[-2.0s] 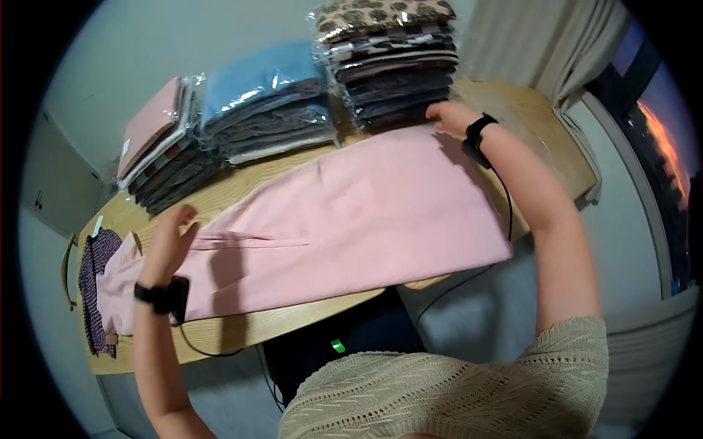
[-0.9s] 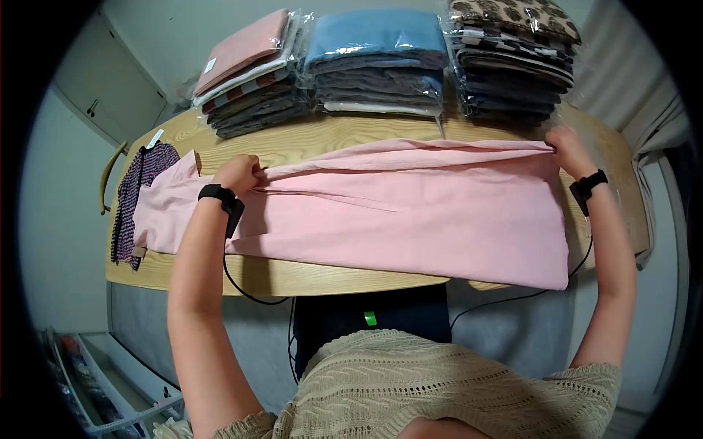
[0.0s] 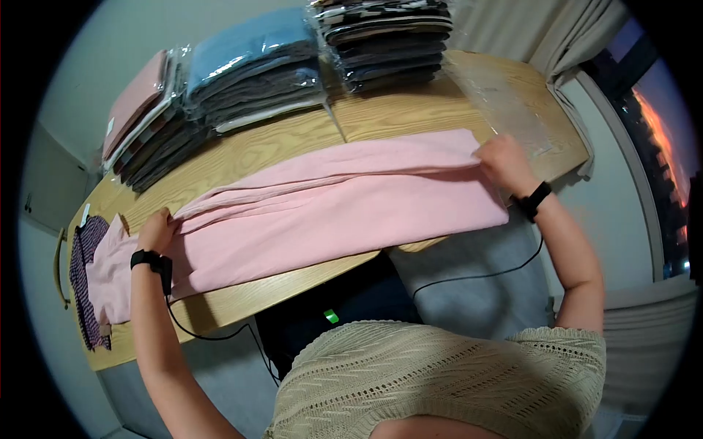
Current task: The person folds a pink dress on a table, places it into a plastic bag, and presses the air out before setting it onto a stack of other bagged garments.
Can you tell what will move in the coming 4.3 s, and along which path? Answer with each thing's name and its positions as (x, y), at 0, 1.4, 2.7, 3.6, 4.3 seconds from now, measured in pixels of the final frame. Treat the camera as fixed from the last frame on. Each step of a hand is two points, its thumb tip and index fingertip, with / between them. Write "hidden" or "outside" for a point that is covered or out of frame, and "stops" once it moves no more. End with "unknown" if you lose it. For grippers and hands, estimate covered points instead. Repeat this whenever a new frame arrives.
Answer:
pink dress: (313, 214) (311, 203) (312, 203) (284, 215) (317, 199)
left hand: (177, 218)/(167, 219) (285, 255)/(281, 220) (254, 235)/(246, 235) (255, 237)/(251, 232) (256, 242)/(253, 231)
right hand: (485, 159)/(483, 159) (482, 154)/(486, 153) (489, 168)/(491, 163) (452, 158)/(444, 151) (492, 140)/(487, 130)

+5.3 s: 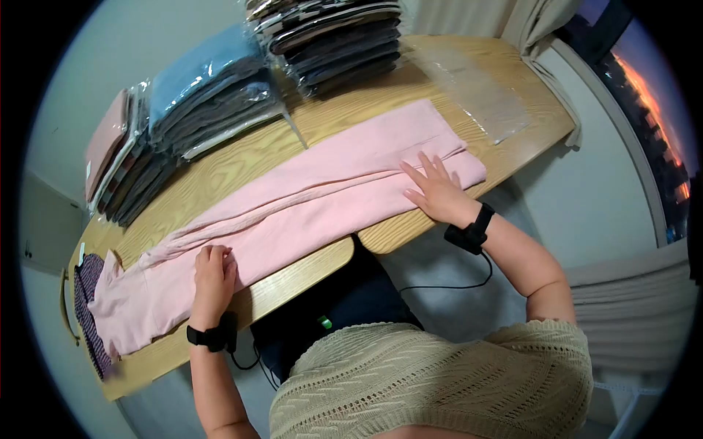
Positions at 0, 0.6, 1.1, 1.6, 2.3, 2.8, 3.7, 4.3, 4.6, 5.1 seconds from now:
pink dress: (283, 214) (259, 246) (211, 281) (178, 303) (166, 311) (179, 325) (190, 301) (186, 303) (191, 301) (187, 309)
left hand: (229, 261)/(227, 250) (285, 268)/(269, 236) (172, 352)/(157, 341) (139, 352)/(127, 338) (135, 328)/(128, 314) (116, 331)/(124, 327) (143, 354)/(132, 353) (135, 360)/(135, 347) (122, 364)/(125, 347) (118, 370)/(118, 349)
right hand: (413, 192)/(406, 162) (456, 152)/(444, 131) (373, 126)/(366, 108) (117, 285)/(129, 271) (111, 311)/(106, 310) (129, 338)/(120, 325) (181, 369)/(152, 351) (169, 362)/(146, 338) (182, 358)/(164, 333) (162, 360)/(145, 335)

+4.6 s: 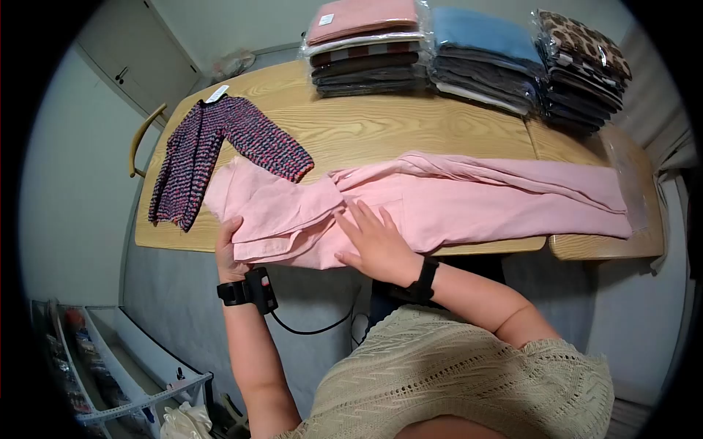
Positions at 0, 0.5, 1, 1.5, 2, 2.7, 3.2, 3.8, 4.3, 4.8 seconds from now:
pink dress: (412, 203) (411, 207) (458, 197) (438, 207) (441, 208) (471, 200) (438, 208) (458, 206) (540, 196) (545, 198)
left hand: (236, 215)/(248, 200) (232, 217)/(241, 196) (398, 202)/(388, 173) (359, 218)/(354, 200) (348, 196)/(347, 165) (389, 208)/(404, 188) (328, 183)/(313, 177) (347, 210)/(352, 201) (551, 155)/(541, 148) (510, 223)/(520, 197)
right hand: (344, 251)/(342, 214) (329, 239)/(327, 201) (420, 186)/(405, 188) (436, 182)/(419, 183) (439, 179)/(454, 159) (423, 216)/(421, 189) (426, 167)/(422, 169) (420, 211)/(433, 181) (460, 201)/(455, 188) (501, 193)/(480, 181)

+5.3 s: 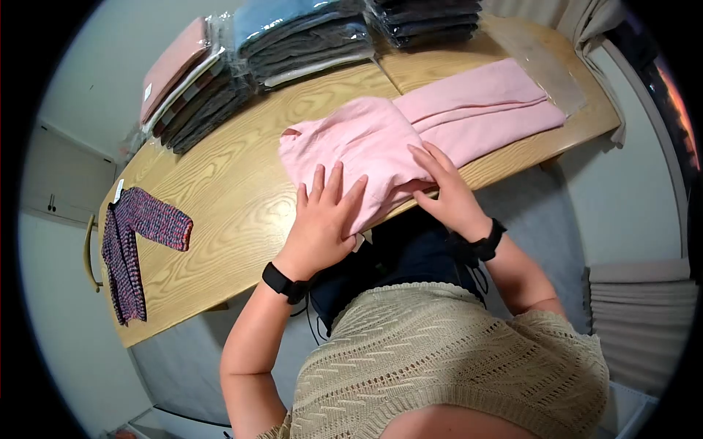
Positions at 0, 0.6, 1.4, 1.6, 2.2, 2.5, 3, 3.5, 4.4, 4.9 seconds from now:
pink dress: (395, 148) (395, 144) (507, 98) (502, 104) (487, 108) (476, 110) (485, 110) (521, 94) (500, 87) (483, 91)
left hand: (357, 233)/(365, 178) (291, 191)/(287, 185) (484, 51)/(459, 34) (483, 111)/(483, 90) (462, 147)/(465, 116) (405, 112)/(378, 91) (439, 92)/(443, 93) (526, 86)/(524, 77) (505, 98)/(505, 71) unknown
right hand: (423, 185)/(413, 148) (400, 199)/(391, 156) (455, 143)/(443, 133) (473, 138)/(455, 128) (504, 148)/(499, 143) (484, 141)/(476, 119) (480, 155)/(489, 117) (506, 116)/(490, 114) (511, 105)/(503, 103) (528, 78)/(531, 77)

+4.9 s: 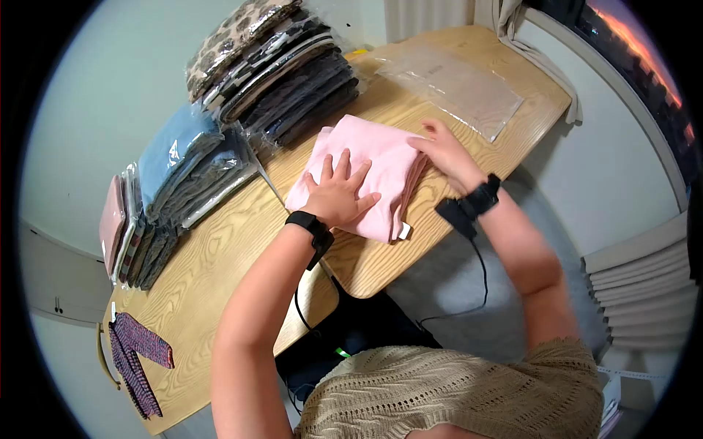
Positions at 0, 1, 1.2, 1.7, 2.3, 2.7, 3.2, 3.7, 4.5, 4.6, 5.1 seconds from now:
pink dress: (360, 176) (341, 232) (346, 223) (350, 216) (350, 216) (350, 216) (350, 216) (344, 220) (344, 223) (356, 224) (375, 240)
clear plastic bag: (453, 86) (453, 86) (453, 86) (453, 86) (437, 87) (305, 228) (225, 318) (208, 330) (208, 340) stops
right hand: (409, 133)/(422, 122) (371, 192)/(368, 207) (376, 185)/(371, 199) (467, 108)/(471, 96) (476, 84)/(468, 87) (309, 342)/(316, 345) (244, 405)/(234, 390) (379, 200)/(388, 198) (380, 205)/(375, 203) (394, 208)/(388, 204) (472, 229)/(426, 231)

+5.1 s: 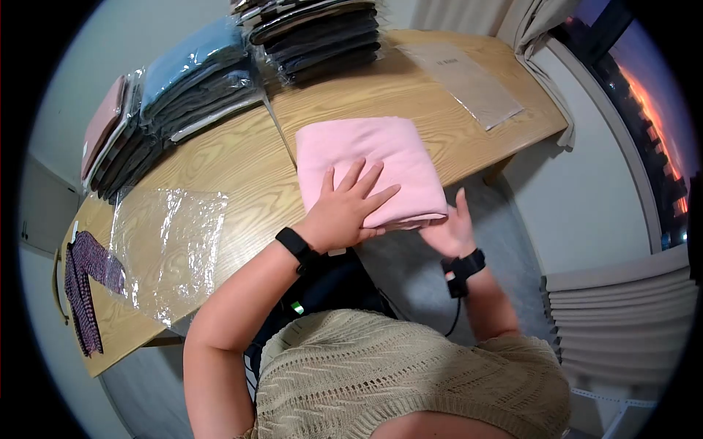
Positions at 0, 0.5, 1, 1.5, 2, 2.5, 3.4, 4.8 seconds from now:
pink dress: (369, 176) (368, 164) (351, 164) (273, 184) (222, 283) (212, 271) (179, 271) (176, 238)
clear plastic bag: (170, 250) (170, 250) (170, 250) (160, 258) (138, 266) (133, 273) (127, 299) (169, 254)
left hand: (382, 231)/(398, 184) (384, 213)/(392, 169) (361, 239)/(371, 200) (209, 320)/(196, 298) (170, 313)/(147, 291) (172, 325)/(147, 300) (174, 345)/(151, 330) (227, 324)/(217, 300)
right hand: (462, 186)/(417, 182) (399, 192)/(394, 171) (384, 178)/(376, 172) (309, 168)/(297, 167) (243, 264)/(233, 267) (210, 237)/(210, 244) (179, 253)/(181, 253) (186, 225)/(179, 225)

